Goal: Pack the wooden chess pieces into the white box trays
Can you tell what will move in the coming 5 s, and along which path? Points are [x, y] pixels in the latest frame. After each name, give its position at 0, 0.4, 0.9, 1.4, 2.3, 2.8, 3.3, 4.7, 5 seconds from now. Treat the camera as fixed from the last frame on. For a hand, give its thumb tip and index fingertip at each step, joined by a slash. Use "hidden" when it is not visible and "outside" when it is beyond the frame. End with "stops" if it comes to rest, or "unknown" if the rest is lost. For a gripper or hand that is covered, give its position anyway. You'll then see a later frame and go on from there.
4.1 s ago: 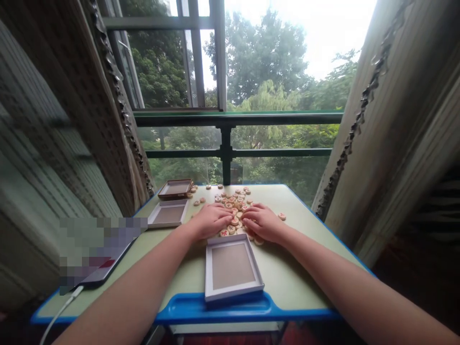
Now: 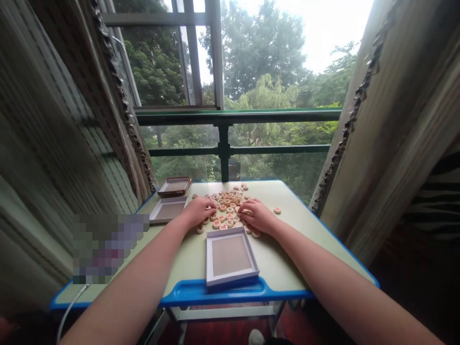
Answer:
left hand: [217, 209]/[218, 211] [213, 207]/[215, 207] [223, 213]/[222, 214] [232, 226]/[231, 224] [231, 220]/[232, 219] [229, 222]/[228, 220] [219, 203]/[218, 209] [215, 207]/[217, 204] [217, 209]/[222, 210]
right hand: [241, 214]/[239, 215] [240, 214]/[236, 217] [240, 220]/[238, 222] [240, 225]/[240, 222] [241, 215]/[244, 221] [258, 240]/[258, 233] [244, 221]/[243, 217] [247, 205]/[244, 203] [243, 208]/[238, 207]

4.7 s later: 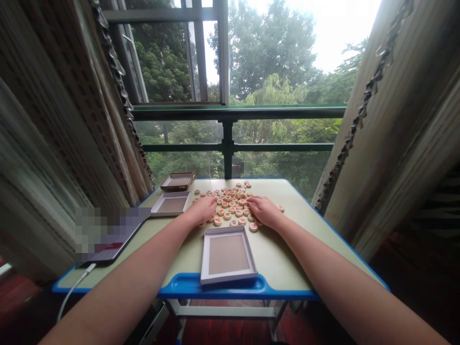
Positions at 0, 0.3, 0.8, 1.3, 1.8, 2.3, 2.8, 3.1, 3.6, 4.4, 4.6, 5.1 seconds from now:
left hand: [216, 202]/[218, 200] [218, 205]/[223, 206] [207, 207]/[215, 206] [218, 205]/[219, 207] [220, 206]/[221, 206] [219, 205]/[221, 205] [218, 203]/[220, 205] [218, 203]/[222, 206] [209, 199]/[217, 201] [210, 201]/[215, 204] [210, 200]/[215, 204] [205, 203]/[213, 204]
right hand: [249, 202]/[246, 200] [244, 205]/[240, 203] [244, 201]/[242, 198] [243, 203]/[240, 205] [243, 206]/[243, 205] [252, 208]/[247, 207] [249, 207]/[248, 205] [246, 206]/[247, 205] [247, 203]/[247, 202] [253, 209]/[247, 209] [260, 209]/[249, 210] [250, 208]/[248, 210]

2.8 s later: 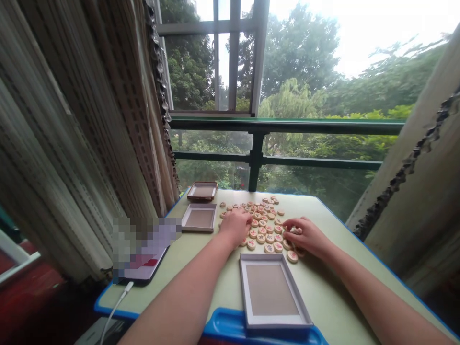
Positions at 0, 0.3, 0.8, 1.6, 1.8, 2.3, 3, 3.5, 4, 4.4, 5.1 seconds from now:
round wooden chess piece: hidden hidden hidden hidden hidden hidden hidden [245, 219] [265, 222] [268, 230] hidden
left hand: [249, 223]/[251, 224] [250, 223]/[253, 226] [239, 217]/[248, 219] [241, 219]/[245, 223] [241, 219]/[245, 222] [235, 220]/[241, 221] [238, 223]/[244, 223] [245, 222]/[245, 219] [266, 223]/[261, 220] [274, 235]/[267, 227] [232, 217]/[237, 214]
right hand: [284, 232]/[282, 228] [281, 230]/[280, 227] [284, 227]/[282, 225] [289, 234]/[282, 234] [297, 235]/[284, 234] [285, 233]/[282, 234] [285, 228]/[281, 227] [281, 230]/[279, 232] [273, 235]/[268, 223] [274, 232]/[269, 228] [277, 236]/[275, 234]

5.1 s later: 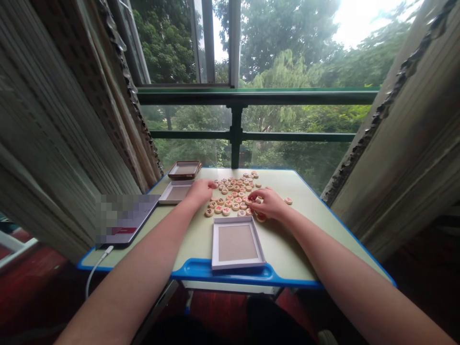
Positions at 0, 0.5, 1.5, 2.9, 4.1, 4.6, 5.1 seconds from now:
left hand: [210, 190]/[216, 187] [219, 196]/[220, 197] [226, 193]/[225, 196] [223, 200]/[227, 197] [216, 194]/[222, 193] [211, 189]/[220, 190] [212, 192]/[222, 190]
right hand: [249, 202]/[249, 201] [251, 200]/[250, 200] [252, 199]/[251, 201] [253, 198]/[251, 200] [253, 199]/[251, 201] [267, 191]/[261, 187] [263, 192]/[258, 191]

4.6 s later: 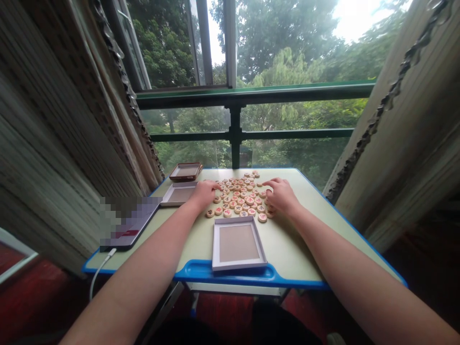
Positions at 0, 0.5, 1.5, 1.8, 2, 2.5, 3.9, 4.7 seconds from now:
left hand: [212, 190]/[221, 190] [213, 193]/[223, 191] [216, 193]/[218, 196] [214, 197]/[219, 195] [214, 194]/[217, 193] [232, 196]/[235, 195] [227, 184]/[228, 188] [217, 176]/[216, 173]
right hand: [268, 190]/[262, 186] [264, 192]/[260, 190] [254, 192]/[252, 193] [258, 191]/[253, 193] [268, 188]/[255, 184] [255, 190]/[252, 191] [259, 189]/[258, 183] [266, 192]/[261, 186]

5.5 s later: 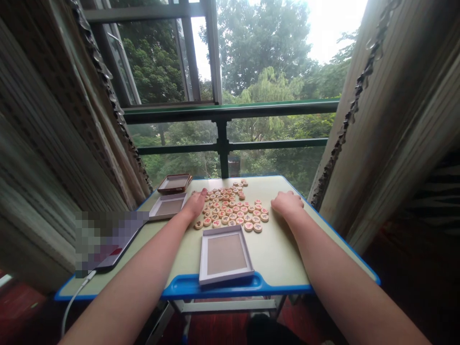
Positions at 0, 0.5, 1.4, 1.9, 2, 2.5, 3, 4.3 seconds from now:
left hand: [206, 188]/[208, 195] [208, 190]/[208, 200] [200, 198]/[203, 196] [196, 200]/[203, 201] [196, 199]/[203, 199] [204, 187]/[207, 193] [204, 189]/[207, 196] [207, 191]/[205, 202]
right hand: [273, 201]/[279, 197] [262, 194]/[260, 198] [251, 197]/[251, 196] [258, 191]/[256, 194] [259, 191]/[258, 194] [233, 186]/[230, 185] [224, 199]/[221, 196] [224, 188]/[221, 186]

